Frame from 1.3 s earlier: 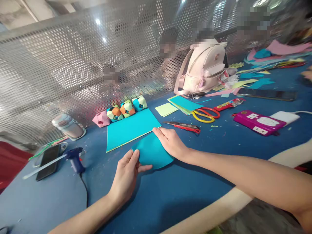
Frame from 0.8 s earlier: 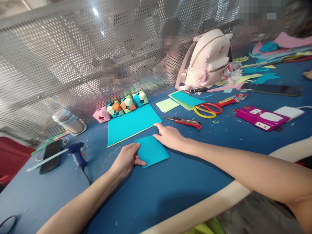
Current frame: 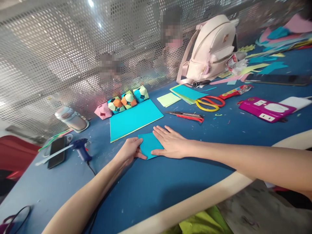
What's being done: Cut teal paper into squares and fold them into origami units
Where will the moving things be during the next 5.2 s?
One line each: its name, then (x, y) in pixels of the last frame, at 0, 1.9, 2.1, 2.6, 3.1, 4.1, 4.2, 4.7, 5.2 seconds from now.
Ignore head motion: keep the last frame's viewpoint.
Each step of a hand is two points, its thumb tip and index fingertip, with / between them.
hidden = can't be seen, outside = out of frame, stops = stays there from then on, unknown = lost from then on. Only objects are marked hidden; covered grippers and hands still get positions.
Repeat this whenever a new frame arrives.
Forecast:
small folded teal paper: (151, 146) (151, 158) (155, 163) (156, 157) (149, 152) (142, 141) stops
red utility knife: (188, 116) (183, 114) (181, 118) (180, 123) (180, 124) (180, 122) (180, 122) (177, 126) (175, 129)
left hand: (146, 140)/(145, 143) (143, 146)/(135, 150) (145, 150)/(139, 154) (145, 146)/(141, 155) (133, 147)/(139, 143) (129, 141)/(132, 137) (129, 140)/(132, 137) (130, 132)/(129, 134) (139, 126)/(133, 134)
right hand: (150, 153)/(153, 132) (186, 117)/(185, 116) (186, 120)/(181, 118) (186, 126)/(180, 128) (191, 125)/(182, 124) (191, 126)/(182, 127) (191, 126)/(181, 127) (184, 127)/(176, 127) (180, 129)/(172, 131)

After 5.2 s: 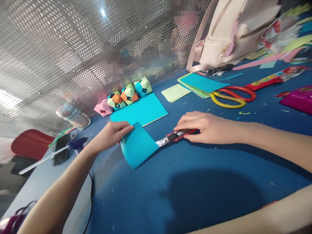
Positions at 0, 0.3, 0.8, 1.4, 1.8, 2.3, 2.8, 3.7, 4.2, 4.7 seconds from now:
small folded teal paper: (138, 145) (142, 148) (145, 151) stops
red utility knife: (177, 135) (177, 138) (178, 139) (178, 139) (178, 140) (178, 140) (179, 141) (180, 143) (179, 144) (178, 146)
left hand: (134, 128)/(128, 137) (141, 131)/(133, 138) (141, 136)/(137, 138) (142, 138)/(149, 136) (147, 147)/(150, 136) (148, 150)/(149, 136) stops
right hand: (186, 134)/(175, 134) (185, 135)/(174, 135) (186, 136)/(175, 138) (186, 137)/(176, 139) (185, 138)/(176, 138) (186, 138)/(177, 140) (186, 141)/(177, 141) (185, 144)/(177, 145) (185, 145)/(175, 145) (184, 147)/(175, 147)

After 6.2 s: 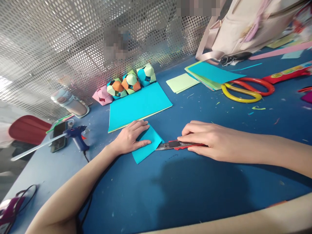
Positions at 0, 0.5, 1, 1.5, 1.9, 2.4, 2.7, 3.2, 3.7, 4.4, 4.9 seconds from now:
red utility knife: (179, 145) (176, 149) (171, 151) (169, 154) (165, 156) (162, 158) (160, 159) (160, 161) (188, 96) (199, 102) (201, 125)
left hand: (150, 144)/(151, 128) (150, 144)/(150, 128) (150, 144)/(150, 129) (151, 144)/(151, 129) (151, 145)/(151, 129) (152, 145)/(152, 129) (151, 146)/(151, 129) (152, 145)/(152, 130) (150, 144)/(151, 129) (135, 125)/(139, 127) (128, 115)/(136, 122)
right hand: (187, 146)/(179, 147) (185, 149)/(177, 152) (183, 152)/(172, 154) (180, 154)/(170, 156) (179, 156)/(170, 159) (176, 157)/(168, 160) (175, 158)/(166, 160) (174, 160)/(165, 162) (197, 100)/(190, 94) (203, 103)/(197, 96) (182, 108)/(180, 104)

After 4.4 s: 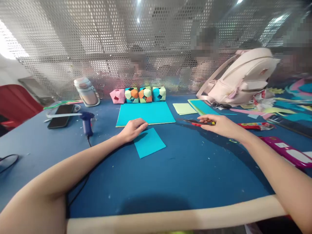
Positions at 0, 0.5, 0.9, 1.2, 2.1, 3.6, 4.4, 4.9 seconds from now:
small folded teal paper: (149, 142) (149, 142) (149, 143) (149, 142) (146, 119) hidden (179, 107) (178, 107)
red utility knife: (200, 122) (201, 134) stops
left hand: (148, 124)/(148, 129) (144, 115)/(146, 124) (143, 114)/(146, 123) (143, 115)/(146, 123) (144, 123)/(146, 116) (145, 125)/(146, 120) (147, 126)/(147, 124) (144, 124)/(146, 123)
right hand: (200, 126)/(196, 120) (187, 123)/(185, 121) (152, 139)/(150, 132) (152, 137)/(152, 131) (149, 118)/(155, 119) unknown

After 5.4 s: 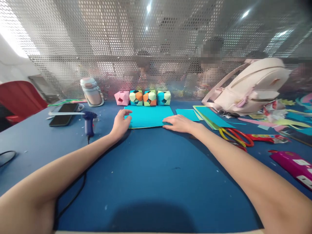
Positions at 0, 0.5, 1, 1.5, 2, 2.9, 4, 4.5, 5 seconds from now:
large teal paper sheet: (149, 116) (148, 117) (149, 114) (148, 115) (150, 131) (155, 150) (121, 172) (122, 172) (145, 172)
left hand: (130, 117)/(133, 113) (132, 127)/(135, 123) (132, 112)/(133, 114) (132, 103)/(133, 109) (128, 152)/(133, 136) (133, 176)/(142, 177) unknown
right hand: (164, 127)/(162, 125) (163, 126)/(163, 125) (166, 120)/(166, 122) (170, 124)/(173, 129) (179, 143)/(172, 143) (169, 189)/(159, 172) (174, 143)/(170, 134) (171, 149)/(159, 130) (184, 137)/(180, 132)

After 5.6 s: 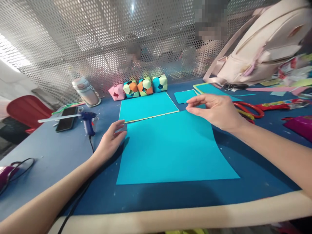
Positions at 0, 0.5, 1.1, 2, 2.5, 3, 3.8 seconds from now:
large teal paper sheet: (171, 148) (166, 154) (166, 145) (166, 148) (173, 130) (183, 147) (182, 163)
left hand: (126, 131)/(126, 121) (124, 130)/(128, 128) (125, 131)/(128, 130) (127, 131)/(131, 129) (133, 136)/(133, 125) (133, 138)/(136, 125) (123, 138)/(128, 131)
right hand: (187, 109)/(188, 104) (192, 122)/(185, 119) (182, 115)/(181, 93) (171, 122)/(165, 111) (185, 110)/(186, 110) (164, 113)/(164, 108) (177, 145)/(166, 147)

